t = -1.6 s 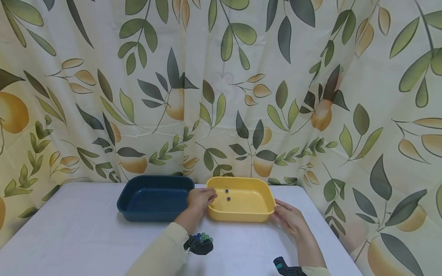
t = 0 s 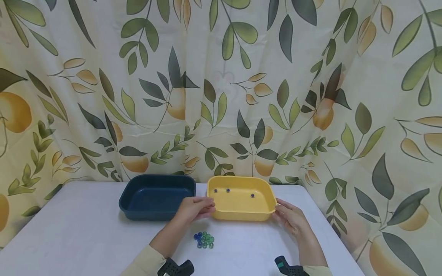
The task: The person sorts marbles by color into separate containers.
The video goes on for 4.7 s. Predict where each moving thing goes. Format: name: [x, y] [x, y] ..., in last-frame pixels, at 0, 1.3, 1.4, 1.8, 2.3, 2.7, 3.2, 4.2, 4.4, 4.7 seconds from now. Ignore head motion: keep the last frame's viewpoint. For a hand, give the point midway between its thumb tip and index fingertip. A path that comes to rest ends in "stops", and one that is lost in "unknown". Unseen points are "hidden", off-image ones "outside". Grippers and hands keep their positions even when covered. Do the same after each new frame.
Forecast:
left hand: [220, 200] [201, 226] [201, 228] [202, 234] [204, 235] [204, 237] [204, 237] [203, 235] [203, 235] [207, 231]

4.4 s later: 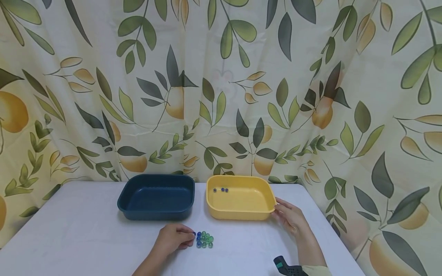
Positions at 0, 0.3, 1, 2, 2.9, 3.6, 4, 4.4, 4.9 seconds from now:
blue glass marble: [195, 234] [199, 230] [211, 210] [216, 200] [251, 191] stops
left hand: [202, 235] [207, 231] [219, 210] [223, 201] [224, 195] [224, 194] [222, 198] [217, 207] [206, 221]

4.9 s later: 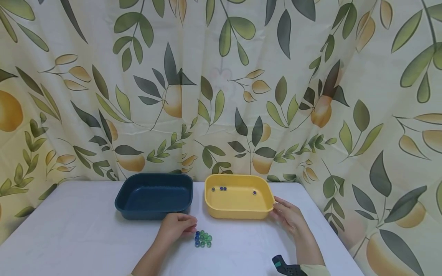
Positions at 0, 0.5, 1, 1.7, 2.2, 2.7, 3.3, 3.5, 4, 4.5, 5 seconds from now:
blue glass marble: [198, 233] [198, 233] [198, 233] [198, 234] [197, 234] [197, 232] [197, 229] [196, 227] [198, 226] [201, 222] [207, 216]
left hand: [204, 220] [203, 228] [207, 230] [207, 232] [207, 232] [205, 230] [204, 227] [204, 225] [206, 224] [210, 220] [215, 215]

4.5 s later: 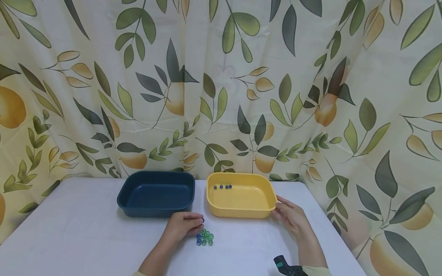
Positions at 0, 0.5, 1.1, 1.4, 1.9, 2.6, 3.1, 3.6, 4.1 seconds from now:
blue glass marble: [203, 221] [209, 215] [212, 202] [215, 198] [217, 192] [216, 192] [261, 207] stops
left hand: [211, 219] [217, 214] [221, 201] [222, 197] [225, 192] stops

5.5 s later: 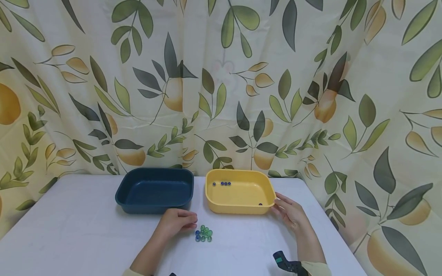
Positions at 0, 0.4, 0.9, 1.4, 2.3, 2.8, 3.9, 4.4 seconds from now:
left hand: [205, 217] [204, 225] [205, 229] stops

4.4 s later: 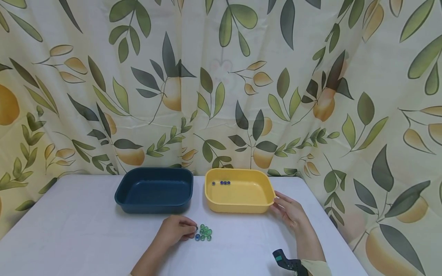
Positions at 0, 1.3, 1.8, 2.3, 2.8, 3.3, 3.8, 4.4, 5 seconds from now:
blue glass marble: [196, 228] [196, 228] [198, 227] [205, 209] [211, 199] [213, 194] [214, 192] [215, 191] [217, 186]
left hand: [204, 228] [203, 228] [206, 225] [213, 208] [219, 198] [220, 192] [221, 190] [222, 188] [222, 184]

